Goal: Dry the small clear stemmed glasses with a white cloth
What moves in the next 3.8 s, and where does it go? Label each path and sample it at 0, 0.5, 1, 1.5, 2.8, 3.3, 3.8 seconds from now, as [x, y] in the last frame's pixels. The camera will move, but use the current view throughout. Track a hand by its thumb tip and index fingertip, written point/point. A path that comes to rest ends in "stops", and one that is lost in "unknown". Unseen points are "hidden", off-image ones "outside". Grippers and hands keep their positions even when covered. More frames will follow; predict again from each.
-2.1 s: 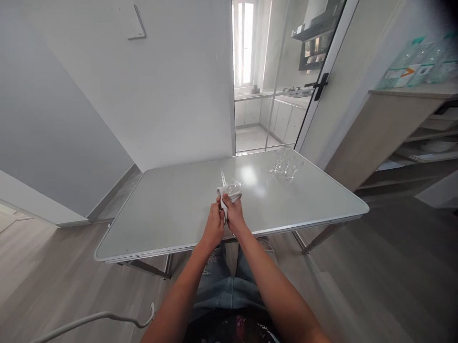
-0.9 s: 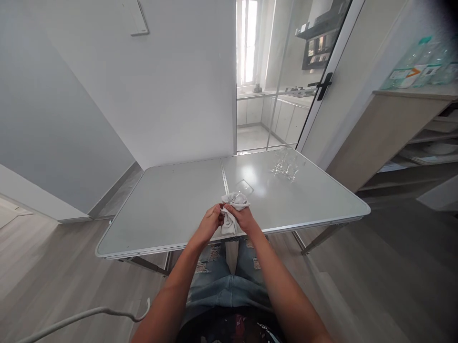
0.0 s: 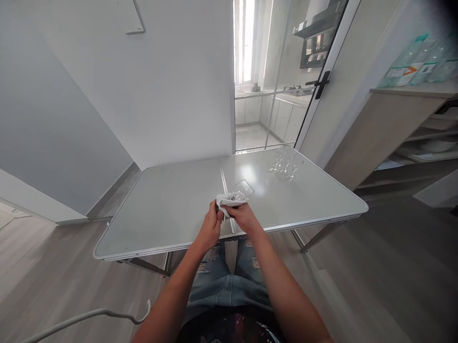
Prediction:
small clear stemmed glass: [238, 193] [241, 198] [239, 199] [233, 193] [216, 203] [216, 207] [216, 207]
left hand: [224, 210]/[225, 206] [221, 206]/[227, 208] [222, 211]/[227, 209] [223, 209]/[224, 209] [224, 212]/[209, 194] [225, 215]/[210, 198] [226, 216]/[211, 198]
right hand: [223, 207]/[222, 202] [226, 206]/[227, 201] [231, 203]/[233, 202] unknown

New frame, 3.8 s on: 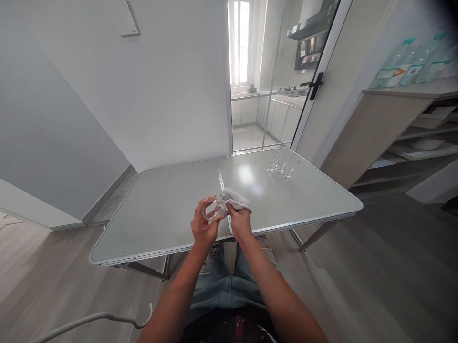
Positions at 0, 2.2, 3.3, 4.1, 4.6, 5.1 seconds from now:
small clear stemmed glass: [214, 209] [209, 203] [214, 203] [247, 192] [277, 170] [276, 167]
left hand: [224, 217]/[209, 200] [214, 210]/[201, 194] [211, 204]/[205, 190] [232, 209]/[223, 192] [213, 220]/[207, 228] [213, 221]/[207, 229]

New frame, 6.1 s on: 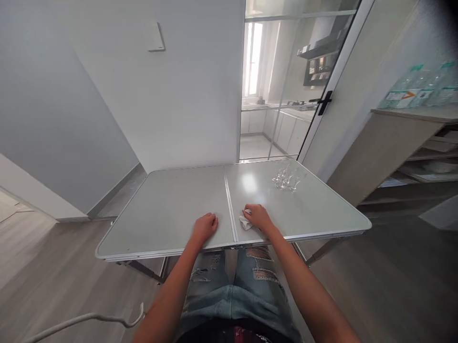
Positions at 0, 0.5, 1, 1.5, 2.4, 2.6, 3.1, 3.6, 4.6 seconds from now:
small clear stemmed glass: [283, 181] [283, 181] [283, 181] [283, 181] [283, 181] [278, 178] [280, 175] [222, 169] [176, 194]
small clear stemmed glass: [296, 181] [296, 181] [296, 181] [296, 181] [295, 177] [296, 177] [299, 175] [258, 178] [188, 183]
left hand: [215, 219]/[213, 225] [214, 220]/[213, 225] [214, 220]/[212, 226] [214, 219]/[212, 226] [268, 191]/[268, 193] [280, 186]/[276, 181] [284, 181]/[284, 180] [228, 172]/[228, 172] [180, 197]/[180, 198]
right hand: [243, 211]/[245, 213] [243, 211]/[245, 214] [243, 211]/[245, 215] [268, 202]/[270, 202] [292, 183]/[292, 184] stops

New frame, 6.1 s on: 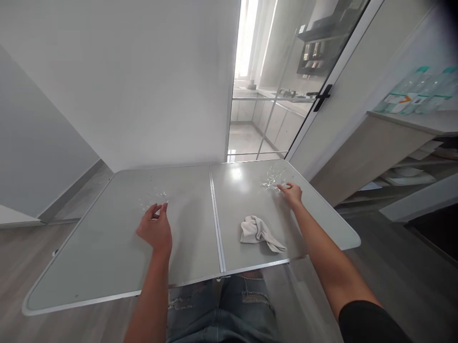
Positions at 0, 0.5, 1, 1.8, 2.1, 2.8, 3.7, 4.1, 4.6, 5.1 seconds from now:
small clear stemmed glass: [283, 179] [287, 180] [303, 198] [183, 209] [160, 213] [158, 217] stops
small clear stemmed glass: [268, 179] [268, 179] [273, 175] [147, 226] [134, 228] stops
small clear stemmed glass: [275, 173] [275, 173] [275, 173] [275, 173] [275, 173] [275, 173] [273, 172] [186, 197] [166, 205] [169, 208]
left hand: [162, 206]/[157, 206] [248, 190]/[246, 188] [275, 184]/[274, 181] [157, 232]/[159, 229] [141, 231]/[143, 229] [144, 231]/[133, 230] [195, 241]/[193, 250] stops
right hand: [278, 185]/[285, 185] [283, 183]/[283, 186] [290, 201]/[289, 203] [177, 218]/[177, 222] [157, 223]/[156, 227] [196, 209]/[197, 209] [266, 174]/[266, 177] [182, 201]/[186, 206] [166, 212]/[171, 216] [201, 220]/[203, 216]

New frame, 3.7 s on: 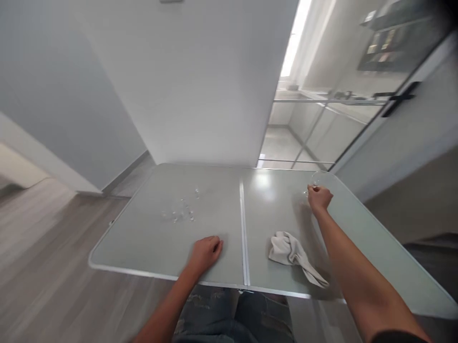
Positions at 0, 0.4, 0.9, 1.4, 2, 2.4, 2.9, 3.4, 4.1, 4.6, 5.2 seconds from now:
small clear stemmed glass: [189, 210] [189, 210] [189, 210] [189, 210] [189, 210] [189, 210] [189, 210] [189, 210] [187, 208] [220, 224] [239, 236]
small clear stemmed glass: [314, 184] [216, 197] [195, 200] [198, 205] stops
left hand: [219, 242]/[216, 250] [219, 244]/[218, 250] [218, 245]/[218, 249] [220, 243]/[217, 249] [226, 247]/[224, 253] [264, 253]/[261, 249] [252, 229]/[248, 230] [206, 226]/[206, 229] [193, 214]/[186, 213] [219, 231]/[217, 223] [233, 243]/[237, 231]
right hand: [305, 185]/[304, 188] [212, 199]/[214, 204] [195, 207]/[199, 212] [228, 222]/[229, 219] [287, 252]/[282, 248] [280, 249]/[267, 247] [268, 248]/[261, 244] [293, 241]/[289, 225] [287, 238]/[285, 231] unknown

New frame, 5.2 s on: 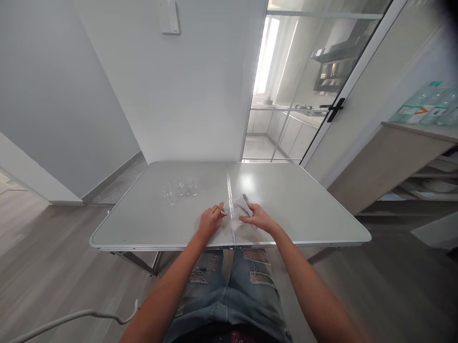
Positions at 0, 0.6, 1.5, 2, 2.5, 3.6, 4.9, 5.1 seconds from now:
small clear stemmed glass: [228, 210] [233, 214] [233, 215] [231, 213] [234, 212] [234, 211] [239, 211] [235, 207]
left hand: [224, 214]/[226, 204] [226, 219]/[228, 208] [223, 217]/[227, 209] [226, 220]/[228, 214] [228, 215]/[226, 221] [227, 217]/[224, 222] [232, 218]/[233, 213] [230, 215]/[230, 214]
right hand: [241, 219]/[240, 216] [237, 219]/[238, 217] [239, 221]/[235, 208] [234, 217]/[231, 203] [238, 217]/[237, 203] [240, 213]/[240, 202] [245, 194]/[242, 196] [241, 208]/[236, 195]

